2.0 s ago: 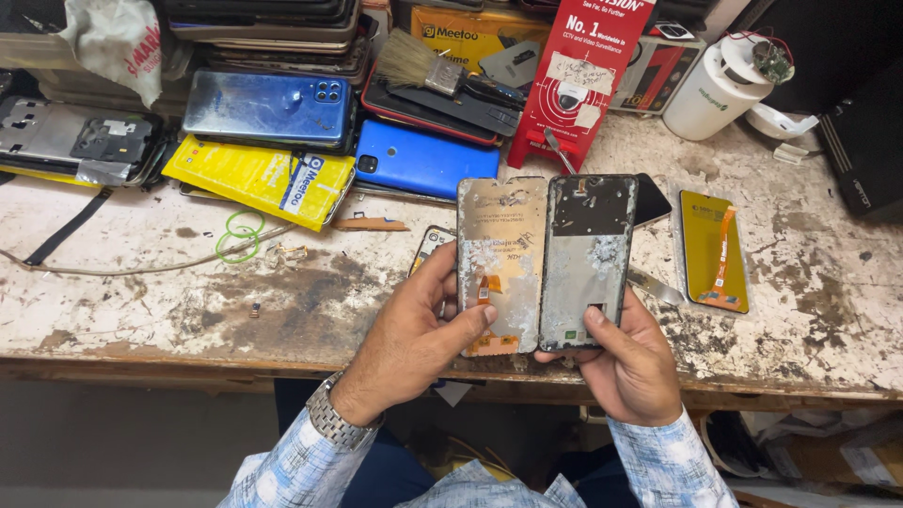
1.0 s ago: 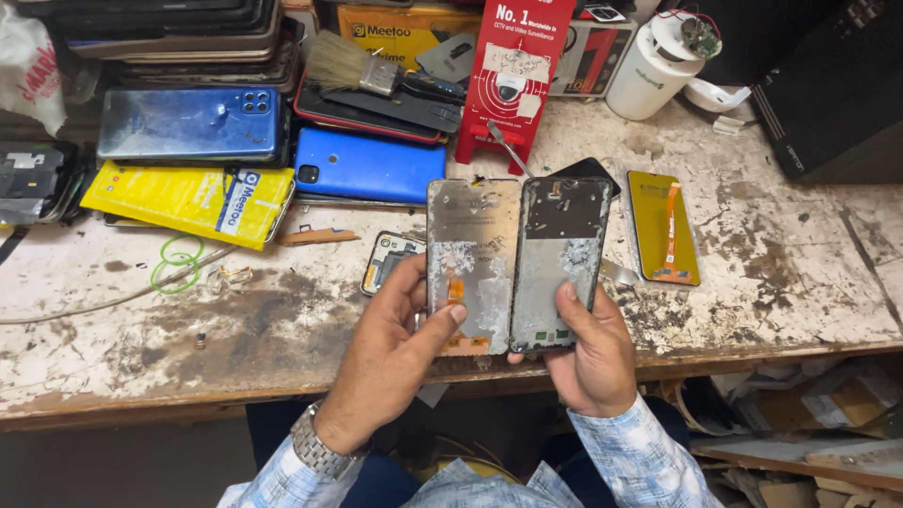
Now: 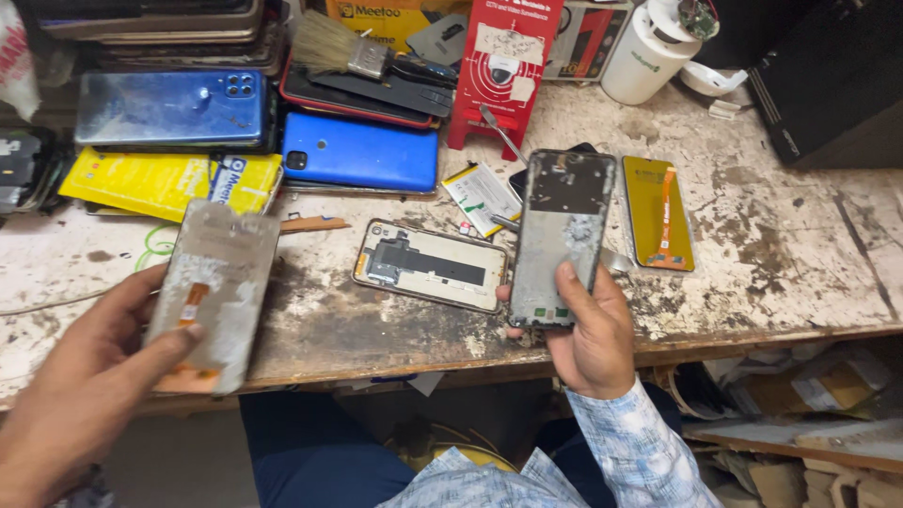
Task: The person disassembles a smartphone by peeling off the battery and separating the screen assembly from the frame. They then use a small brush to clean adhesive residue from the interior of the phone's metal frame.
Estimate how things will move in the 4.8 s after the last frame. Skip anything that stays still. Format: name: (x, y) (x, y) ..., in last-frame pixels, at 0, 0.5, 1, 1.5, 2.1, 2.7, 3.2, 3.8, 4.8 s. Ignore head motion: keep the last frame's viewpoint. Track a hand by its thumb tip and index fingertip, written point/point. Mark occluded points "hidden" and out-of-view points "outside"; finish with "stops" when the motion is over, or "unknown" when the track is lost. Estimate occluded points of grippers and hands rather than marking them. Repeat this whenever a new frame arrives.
silver-backed phone screen with orange flex cable: (212, 296) (199, 309) (225, 303) (243, 300) stops
black and grey metal phone frame: (562, 240) (546, 242) (542, 236) (523, 237) (466, 272) (426, 293) stops
left hand: (197, 331)/(193, 271) (181, 336)/(179, 277) (196, 316)/(218, 264) (206, 299)/(208, 272) (449, 296)/(468, 284) (429, 285)/(435, 240) (416, 283)/(428, 241) (423, 284)/(432, 244) (429, 289)/(432, 246)
right hand: (569, 264)/(542, 240) (556, 269)/(537, 236) (553, 269)/(538, 231) (530, 274)/(514, 237) (508, 299)/(492, 269) (486, 294)/(486, 279) (503, 275)/(482, 278) (491, 295)/(493, 292) (479, 294)/(485, 292)

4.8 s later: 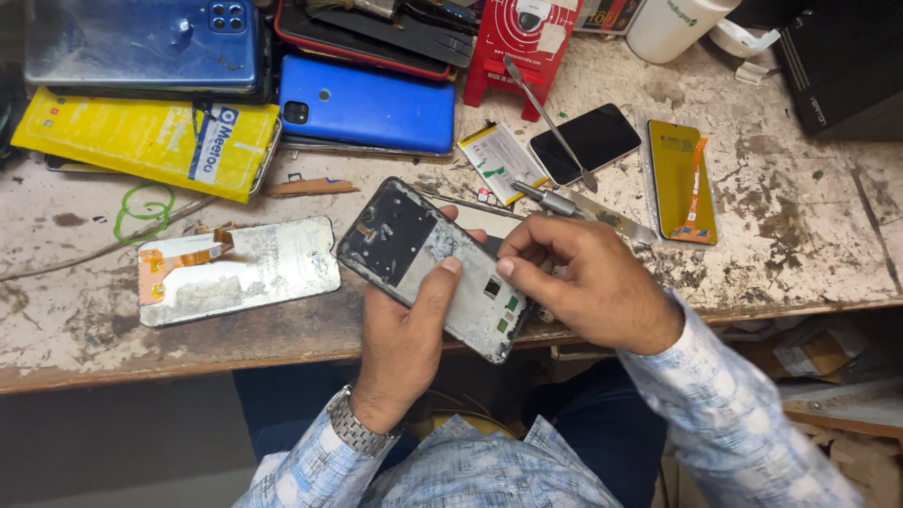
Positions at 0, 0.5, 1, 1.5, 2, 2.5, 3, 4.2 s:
left hand: (451, 265)/(453, 216) (452, 265)/(454, 218) (453, 264)/(454, 218) (463, 276)/(465, 227) (461, 272)/(460, 228) (460, 272)/(461, 228) (463, 274)/(466, 234) (467, 274)/(467, 232)
right hand: (503, 271)/(507, 267) (516, 272)/(524, 266) (545, 265)/(556, 253) (515, 297)/(516, 281) (535, 279)/(544, 277) (513, 285)/(520, 272) (511, 279)/(510, 255) (514, 279)/(517, 267)

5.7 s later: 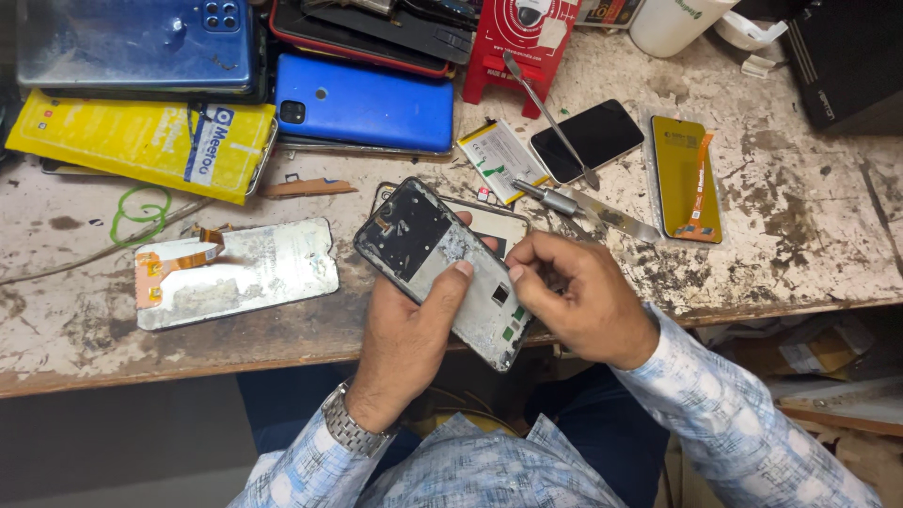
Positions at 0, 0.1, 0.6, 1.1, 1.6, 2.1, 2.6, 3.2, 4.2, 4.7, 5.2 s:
left hand: (464, 267)/(469, 225) (462, 270)/(468, 225) (461, 268)/(466, 225) (468, 272)/(468, 229) (467, 273)/(474, 240) (462, 272)/(469, 231) (463, 280)/(466, 235) (461, 281)/(463, 233) (468, 281)/(471, 236) (468, 282)/(468, 235) (472, 284)/(477, 242)
right hand: (516, 273)/(516, 276) (512, 269)/(515, 277) (521, 294)/(507, 273) (518, 272)/(518, 256) (518, 278)/(521, 262) (512, 273)/(507, 261) (498, 268)/(508, 280) (509, 277)/(501, 274) (511, 278)/(520, 266) (502, 268)/(518, 270) (501, 273)/(498, 256)

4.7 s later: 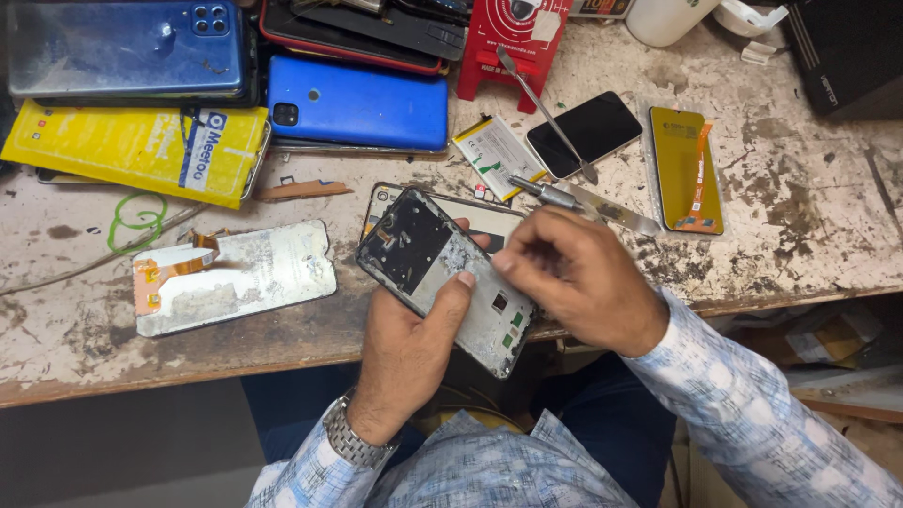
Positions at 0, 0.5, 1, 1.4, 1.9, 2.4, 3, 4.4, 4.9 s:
black and grey metal phone frame: (447, 282) (448, 284) (447, 284) (445, 284) (444, 282) (444, 280) (442, 281) (451, 284) (488, 281)
left hand: (466, 279)/(466, 232) (470, 281)/(474, 239) (468, 284)/(473, 237) (466, 282)/(469, 235) (464, 279)/(466, 233) (460, 277)/(462, 233) (457, 277)/(459, 230) (464, 277)/(478, 243) (496, 281)/(499, 266)
right hand: (501, 264)/(517, 266) (499, 269)/(496, 253) (498, 280)/(491, 254) (502, 273)/(507, 267) (517, 279)/(526, 277) (542, 294)/(555, 297) (577, 251)/(586, 231) (522, 273)/(536, 272) (532, 298)/(523, 263)

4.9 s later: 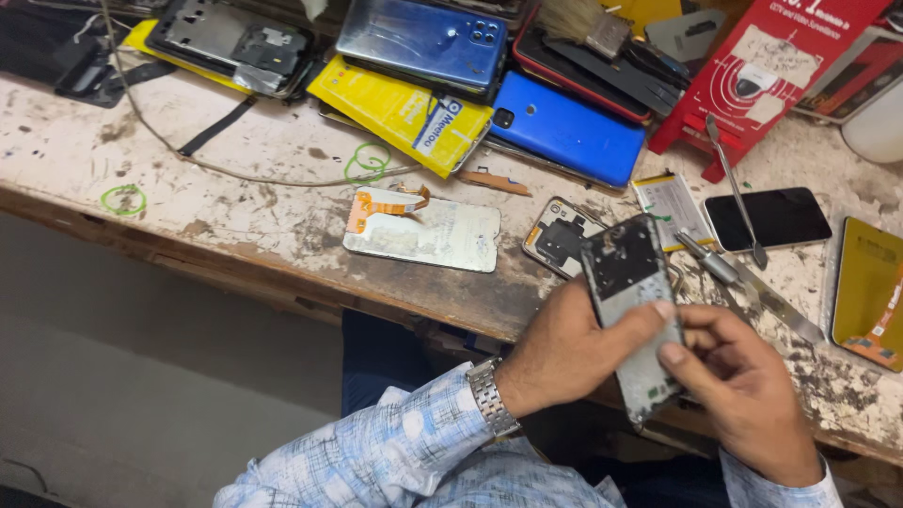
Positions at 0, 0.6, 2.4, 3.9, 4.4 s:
black and grey metal phone frame: (635, 319) (741, 282) hidden (627, 290) (624, 283)
left hand: (662, 315)/(660, 306) (371, 245)/(349, 170) (216, 291)/(188, 308) (636, 328)/(648, 298) (639, 326)/(644, 304)
right hand: (668, 354)/(667, 319) (768, 332)/(775, 325) unknown

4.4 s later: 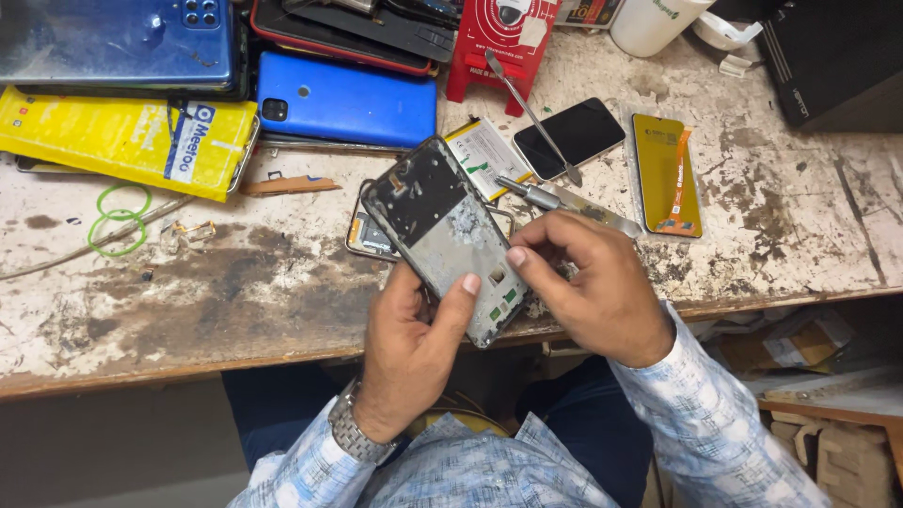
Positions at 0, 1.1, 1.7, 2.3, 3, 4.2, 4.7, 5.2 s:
black and grey metal phone frame: (447, 241) (452, 232) (441, 231) (471, 282) (467, 286) hidden (382, 237) (388, 241)
left hand: (469, 282)/(470, 257) (460, 271)/(460, 244) (456, 273)/(456, 249) (492, 315)/(484, 295) (493, 313)/(486, 295) (427, 279)/(402, 238) (314, 301)/(281, 218) unknown
right hand: (517, 256)/(521, 245) (550, 233)/(567, 257) (539, 260)/(527, 266) (518, 264)/(520, 269) (535, 252)/(538, 263) (468, 334)/(488, 244) (466, 204)/(443, 186) (460, 207)/(436, 184)

